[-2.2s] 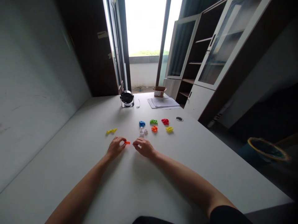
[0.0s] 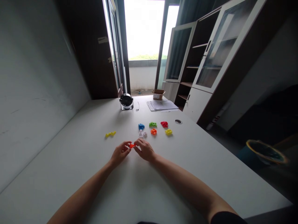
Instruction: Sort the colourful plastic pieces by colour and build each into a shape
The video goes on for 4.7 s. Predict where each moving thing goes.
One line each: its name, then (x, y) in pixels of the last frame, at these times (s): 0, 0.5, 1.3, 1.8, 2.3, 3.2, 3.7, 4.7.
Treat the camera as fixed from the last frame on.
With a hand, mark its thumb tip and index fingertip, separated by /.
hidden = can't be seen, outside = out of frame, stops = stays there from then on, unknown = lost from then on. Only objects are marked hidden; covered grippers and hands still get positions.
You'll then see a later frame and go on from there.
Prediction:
orange plastic piece: (132, 146) (132, 146) (132, 145) (132, 148) (133, 147) (132, 145) (132, 146) (147, 129)
left hand: (131, 149)/(132, 144) (130, 149)/(133, 145) (131, 148)/(133, 145) (131, 148)/(133, 145) (131, 148)/(133, 147) (131, 148)/(132, 146) (130, 147)/(131, 150) (128, 147)/(130, 149)
right hand: (135, 147)/(134, 146) (135, 146)/(137, 149) (134, 146)/(134, 145) (133, 148)/(135, 148) (134, 147)/(135, 146) (135, 146)/(136, 147) (134, 146)/(134, 145) (149, 131)/(147, 129)

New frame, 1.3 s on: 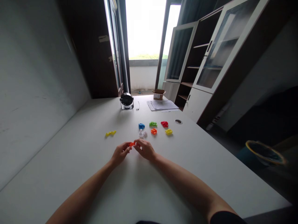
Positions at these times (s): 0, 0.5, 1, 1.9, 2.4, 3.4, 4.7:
orange plastic piece: (133, 144) (133, 147) (133, 146) (132, 145) (132, 145) (148, 129) (154, 131)
right hand: (135, 146)/(135, 144) (134, 147)/(135, 147) (135, 146)/(135, 145) (135, 146)/(136, 147) (135, 146)/(134, 145) (150, 130)/(148, 129) (156, 132)/(154, 130)

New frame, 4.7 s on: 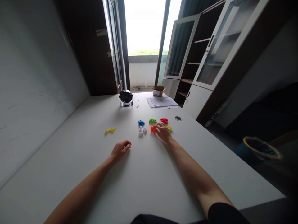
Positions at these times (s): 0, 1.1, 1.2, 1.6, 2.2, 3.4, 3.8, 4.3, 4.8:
yellow plastic piece: (113, 129) (113, 129) (113, 129) (114, 129) (124, 134) (134, 139) stops
left hand: (130, 145)/(132, 147) (111, 135)/(113, 134) (108, 134)/(109, 133) (112, 134)/(112, 128) (125, 135)/(124, 134) (134, 141)/(133, 135) (134, 141)/(134, 138) stops
right hand: (155, 129)/(153, 127) (144, 133)/(142, 134) (139, 139)/(137, 140) (135, 148)/(132, 149) (137, 141)/(135, 142) (138, 141)/(135, 138) (138, 141)/(136, 140) (138, 140)/(138, 140) (138, 139)/(138, 139)

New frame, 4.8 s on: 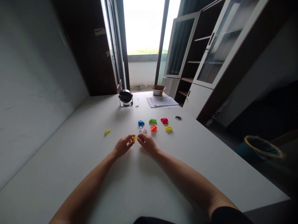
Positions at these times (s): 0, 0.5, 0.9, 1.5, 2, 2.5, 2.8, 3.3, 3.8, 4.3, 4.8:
left hand: (134, 142)/(136, 137) (134, 141)/(136, 139) (133, 140)/(135, 137) (133, 141)/(136, 138) (133, 141)/(135, 137) (134, 143)/(136, 137) (134, 142)/(134, 137) (133, 141)/(134, 139) (133, 140)/(134, 141) (133, 141)/(134, 141) (133, 141)/(133, 144)

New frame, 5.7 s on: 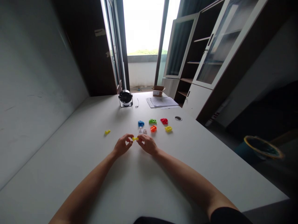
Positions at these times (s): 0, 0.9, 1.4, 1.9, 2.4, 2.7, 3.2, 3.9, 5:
yellow plastic piece: (135, 139) (135, 140) (135, 140) (140, 134) (164, 126) (165, 127) stops
left hand: (132, 142)/(134, 137) (133, 142)/(135, 137) (132, 141)/(134, 138) (131, 141)/(134, 136) (131, 143)/(136, 140) (131, 143)/(136, 140) (132, 143)/(136, 140) (133, 143)/(136, 141) (114, 132)/(115, 131)
right hand: (138, 140)/(138, 139) (138, 141)/(137, 141) (137, 143)/(135, 141) (143, 136)/(142, 135) (164, 128)/(166, 128) (165, 128)/(167, 128) (165, 129)/(168, 127) (166, 129)/(165, 127) (165, 128)/(166, 125)

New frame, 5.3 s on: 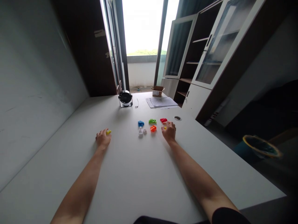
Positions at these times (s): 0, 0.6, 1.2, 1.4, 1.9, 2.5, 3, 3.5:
yellow plastic piece: (109, 133) (124, 133) (136, 142) (136, 141) stops
left hand: (109, 134)/(108, 130) (122, 136)/(122, 132) (134, 141)/(134, 141) (135, 141)/(135, 142) (134, 139)/(135, 138) (136, 142)/(136, 141) (134, 140)/(133, 144) (134, 141)/(135, 137)
right hand: (164, 126)/(163, 124) (142, 138)/(140, 137) (138, 143)/(137, 140) stops

